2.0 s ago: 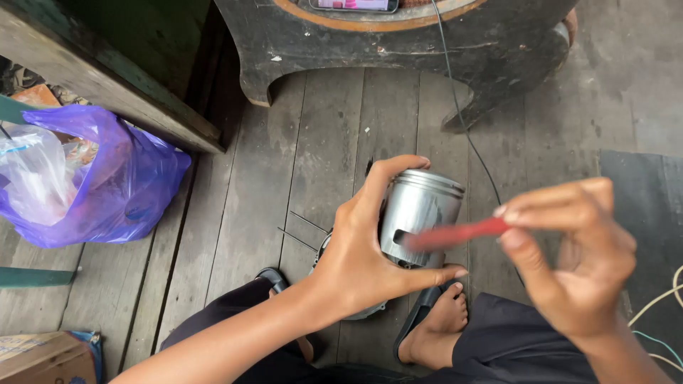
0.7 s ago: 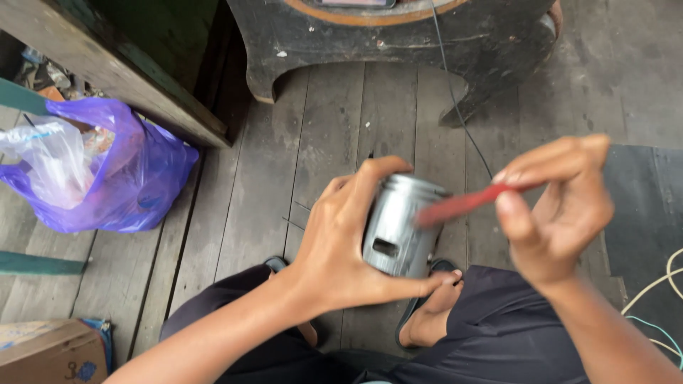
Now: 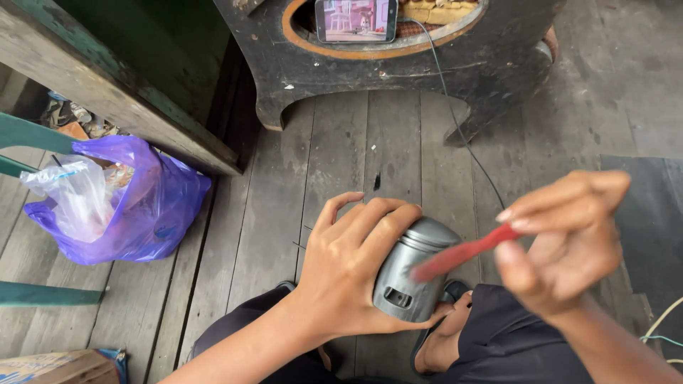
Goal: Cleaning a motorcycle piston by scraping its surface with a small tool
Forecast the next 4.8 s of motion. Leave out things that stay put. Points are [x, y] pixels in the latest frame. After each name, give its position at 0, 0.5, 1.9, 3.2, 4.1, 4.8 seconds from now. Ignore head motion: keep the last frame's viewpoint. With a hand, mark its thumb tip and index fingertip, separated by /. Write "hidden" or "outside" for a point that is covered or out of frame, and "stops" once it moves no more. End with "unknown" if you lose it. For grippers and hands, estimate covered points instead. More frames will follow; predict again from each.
silver metal piston: [414, 271] [404, 259] [396, 262] [397, 265] [402, 270] [405, 268]
red toothbrush: [464, 252] [431, 297] [440, 276] [419, 298] [455, 238] [457, 239]
left hand: [446, 296]/[421, 219] [432, 302]/[408, 202] [433, 311]/[398, 207] [428, 311]/[402, 214] [436, 314]/[410, 215] [435, 312]/[411, 216]
right hand: [505, 239]/[527, 231] [463, 285]/[484, 280] [473, 263]/[495, 257] [441, 294]/[467, 283] [477, 239]/[509, 236] [476, 239]/[507, 236]

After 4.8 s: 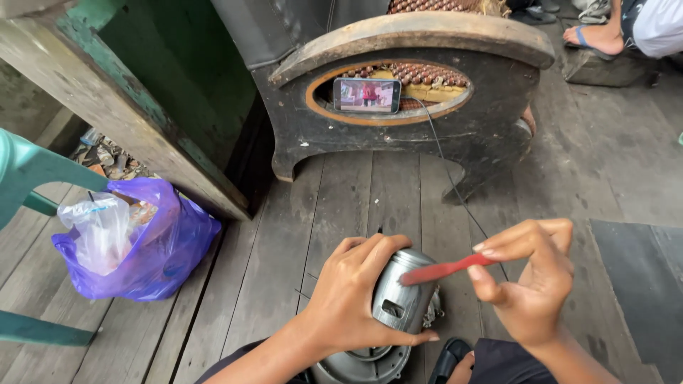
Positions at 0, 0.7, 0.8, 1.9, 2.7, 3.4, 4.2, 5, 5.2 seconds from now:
silver metal piston: [404, 291] [401, 288] [400, 288] [400, 288] [400, 282] stops
red toothbrush: [449, 268] [449, 264] [444, 270] [432, 300] [425, 325] [423, 321] [446, 277] [430, 318] [445, 290]
left hand: [431, 333]/[409, 245] [430, 333]/[406, 244] [429, 331]/[404, 244] [432, 332]/[405, 245] [435, 328]/[402, 234] [430, 325]/[400, 228] [435, 331]/[405, 231] stops
right hand: [466, 268]/[492, 265] [466, 269]/[490, 264] [459, 276]/[481, 271] [449, 295]/[476, 291] [450, 314]/[475, 305] [450, 318]/[480, 305] [465, 278]/[502, 263] [456, 306]/[482, 291] [466, 290]/[497, 271]

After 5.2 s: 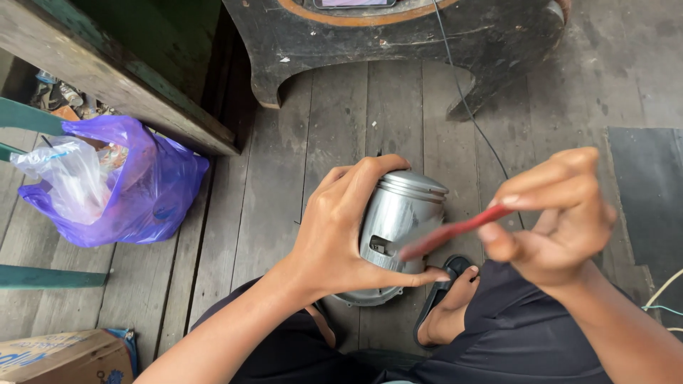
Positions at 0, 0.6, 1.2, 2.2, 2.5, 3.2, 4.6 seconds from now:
red toothbrush: [454, 229] [431, 272] [427, 277] [434, 266] [444, 242] [434, 253] [446, 237]
left hand: [442, 272]/[409, 168] [425, 267]/[404, 164] [421, 259]/[404, 168] [434, 272]/[409, 172] [442, 277]/[410, 175] stops
right hand: [479, 228]/[517, 205] [453, 258]/[485, 241] [449, 266]/[479, 243] [454, 257]/[489, 234] [462, 229]/[499, 215] [450, 244]/[486, 227] [463, 230]/[490, 209]

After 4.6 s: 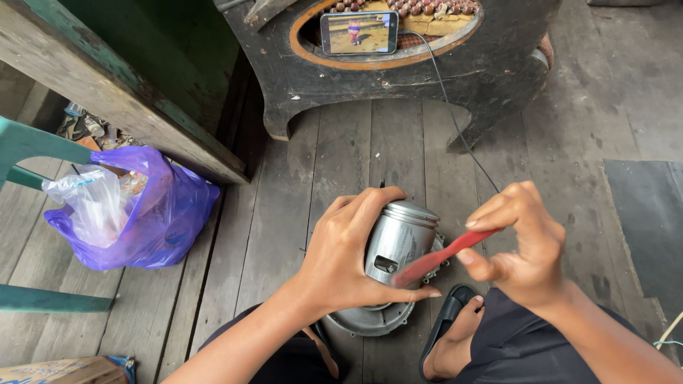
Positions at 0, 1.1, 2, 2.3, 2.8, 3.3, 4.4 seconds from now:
red toothbrush: [440, 256] [454, 235] [433, 267] [441, 248] [426, 272] [453, 222] [428, 276]
right hand: [455, 250]/[479, 230] [467, 232]/[501, 214] [445, 268]/[470, 240] [454, 245]/[482, 226] [439, 264]/[464, 245] [460, 224]/[488, 206] [441, 276]/[462, 252]

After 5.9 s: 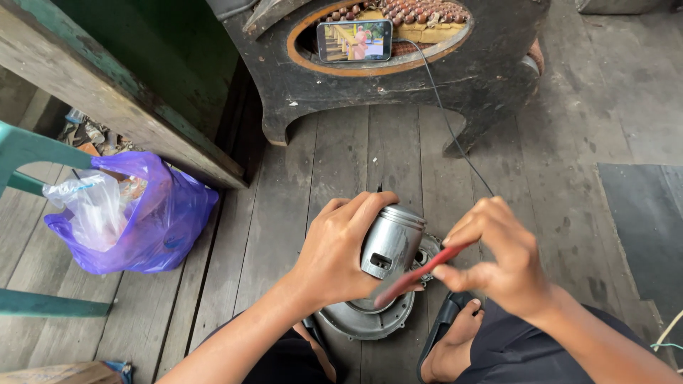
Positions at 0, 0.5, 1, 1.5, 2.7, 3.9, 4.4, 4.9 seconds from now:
red toothbrush: [420, 272] [421, 271] [446, 234] [440, 242] [449, 243] [451, 237] [443, 249] [435, 269]
left hand: [420, 275]/[396, 200] [418, 269]/[394, 200] [418, 294]/[395, 202] [420, 292]/[396, 204] [426, 304]/[406, 211] [423, 296]/[396, 205] stops
right hand: [434, 274]/[454, 249] [433, 276]/[451, 246] [453, 236]/[477, 216] [447, 244]/[471, 222] [463, 242]/[474, 226] [468, 235]/[488, 219] [458, 247]/[475, 231] [451, 268]/[464, 247]

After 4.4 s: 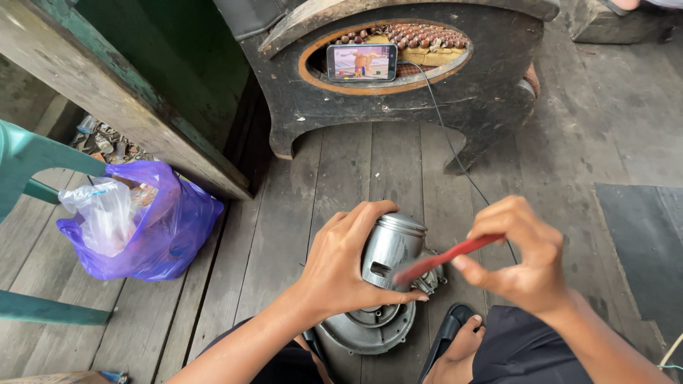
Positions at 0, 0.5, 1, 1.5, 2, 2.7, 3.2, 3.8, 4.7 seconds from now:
red toothbrush: [443, 257] [435, 276] stops
right hand: [457, 256]/[474, 240] [450, 275]/[463, 255] stops

